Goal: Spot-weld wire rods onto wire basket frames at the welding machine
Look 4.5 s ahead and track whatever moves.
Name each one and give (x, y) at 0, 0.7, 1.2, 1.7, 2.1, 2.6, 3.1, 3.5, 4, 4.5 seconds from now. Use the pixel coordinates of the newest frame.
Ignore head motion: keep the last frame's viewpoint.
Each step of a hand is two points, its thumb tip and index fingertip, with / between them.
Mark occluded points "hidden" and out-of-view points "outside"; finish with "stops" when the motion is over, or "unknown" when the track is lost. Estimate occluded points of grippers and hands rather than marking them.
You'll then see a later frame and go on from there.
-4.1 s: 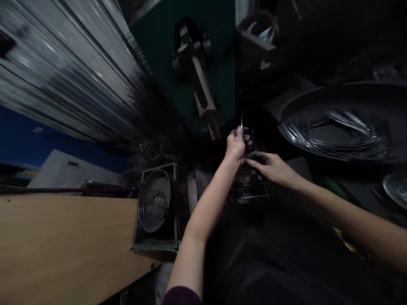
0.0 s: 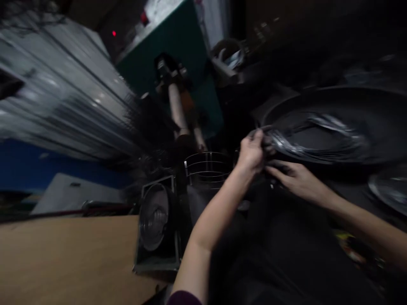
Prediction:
round wire basket frame: (209, 170) (207, 171) (198, 172) (195, 171) (197, 172) (222, 212) stops
curved wire handle rods: hidden hidden hidden hidden hidden (235, 141) (226, 166) (223, 163) (217, 165) (221, 169)
left hand: (259, 133)/(269, 130) (198, 169)/(180, 153) (191, 171)/(173, 158) (189, 168)/(173, 155) (192, 169)/(176, 154) (218, 216)/(201, 188) (228, 192)/(241, 189) (217, 178)/(230, 178) (221, 180)/(226, 184) (217, 186)/(220, 187)
right hand: (267, 169)/(265, 171) (206, 139)/(205, 141) (191, 141)/(199, 144) unknown

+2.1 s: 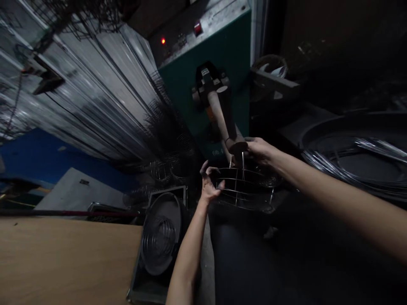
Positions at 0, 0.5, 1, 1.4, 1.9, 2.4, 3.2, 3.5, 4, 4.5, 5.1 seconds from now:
round wire basket frame: (242, 186) (312, 252) (312, 252) (312, 252) (312, 252) (312, 252) (277, 226) (275, 222) (258, 204) (260, 209) (249, 194)
curved wire handle rods: hidden (293, 155) (271, 183) (266, 179) (266, 181) (275, 186) (264, 176) (260, 172) (257, 158) (256, 165) (254, 145)
left hand: (225, 181)/(207, 162) (275, 250)/(253, 207) (297, 220)/(305, 217) (276, 198)/(286, 200) (275, 200)/(278, 206) (271, 208)/(270, 209) (264, 235)/(250, 200) (258, 229)/(252, 202) (253, 212)/(243, 197) (252, 214)/(242, 197) (252, 211)/(244, 200)
right hand: (234, 144)/(239, 145) (339, 183)/(331, 171) (255, 169)/(248, 165) (254, 166)/(248, 161) (292, 184)/(278, 167) (272, 224)/(271, 221) (258, 193)/(263, 192) (254, 195)/(262, 194) (250, 176)/(257, 177) stops

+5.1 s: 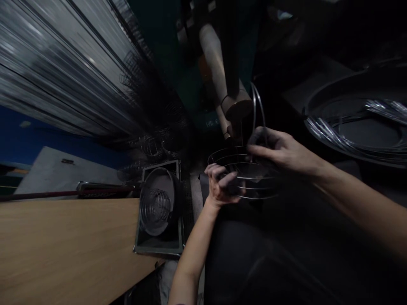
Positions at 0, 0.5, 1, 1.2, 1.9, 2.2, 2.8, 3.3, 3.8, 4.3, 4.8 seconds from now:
round wire basket frame: (245, 173) (265, 198) (244, 165) (244, 160) (236, 155) (240, 156) (233, 156) (232, 158) (233, 155) (242, 166) (285, 181)
curved wire handle rods: (256, 108) (282, 139) (250, 123) (248, 128) hidden hidden hidden hidden hidden (250, 131) (284, 161)
left hand: (244, 186)/(237, 176) (255, 208)/(251, 194) (236, 168)/(227, 150) (237, 165)/(227, 146) (230, 157)/(222, 139) (228, 156)/(221, 139) (221, 159)/(211, 142) (219, 158)/(210, 142) (218, 156)/(209, 142) (223, 176)/(220, 157) (264, 175)/(271, 179)
right hand: (246, 150)/(253, 149) (265, 175)/(269, 170) (237, 130)/(246, 128) (237, 129)/(246, 126) (228, 125)/(241, 120) (228, 116)/(240, 119) (225, 125)/(242, 122) (227, 126)/(238, 123) (226, 124)/(232, 119) (245, 102)/(254, 107) (273, 201)/(264, 201)

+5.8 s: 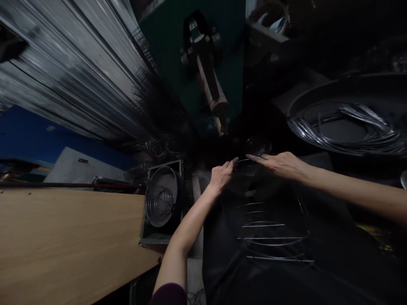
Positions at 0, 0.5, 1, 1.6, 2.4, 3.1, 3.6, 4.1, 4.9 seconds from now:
round wire basket frame: (270, 229) (263, 219) (259, 210) (251, 206) (250, 207) (247, 179) (237, 166) (225, 165) (210, 161)
curved wire handle rods: (243, 159) (226, 140) (223, 134) (223, 133) (231, 136) (271, 124) (252, 135) (251, 144) (234, 142)
left hand: (233, 170)/(236, 159) (220, 146)/(222, 145) (217, 140)/(219, 142) (215, 139)/(215, 145) (214, 140)/(218, 144) (214, 172)/(220, 170) (213, 162)/(215, 169) (205, 161)/(210, 165) (190, 163)/(197, 167)
right hand: (265, 163)/(247, 157) (248, 142)/(232, 136) (241, 137)/(231, 134) (235, 134)/(236, 136) (249, 139)/(251, 147) (331, 145)/(313, 148) outside unknown

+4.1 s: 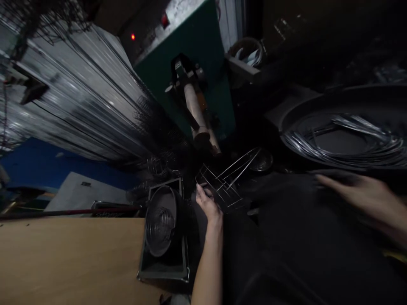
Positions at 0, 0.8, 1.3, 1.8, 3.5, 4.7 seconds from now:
round wire basket frame: (219, 186) (205, 182) (205, 185) (211, 188) (207, 183) (202, 179)
curved wire handle rods: (244, 164) (225, 163) (227, 166) (241, 173) (230, 164) (220, 159)
left hand: (198, 184)/(205, 186) (185, 185)/(193, 189) (188, 186)/(194, 194) (194, 184)/(202, 188) (186, 182)/(192, 179) (182, 181)/(190, 184)

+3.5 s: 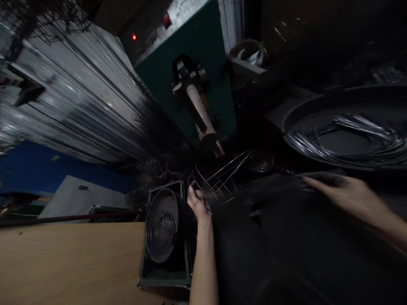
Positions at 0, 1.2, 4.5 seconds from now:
curved wire handle rods: (235, 165) (225, 161) (228, 165)
left hand: (191, 185)/(195, 182) (186, 184)/(193, 187) (189, 190)/(197, 190)
right hand: (292, 177)/(292, 177) (225, 162)/(229, 162) (299, 163)/(298, 169)

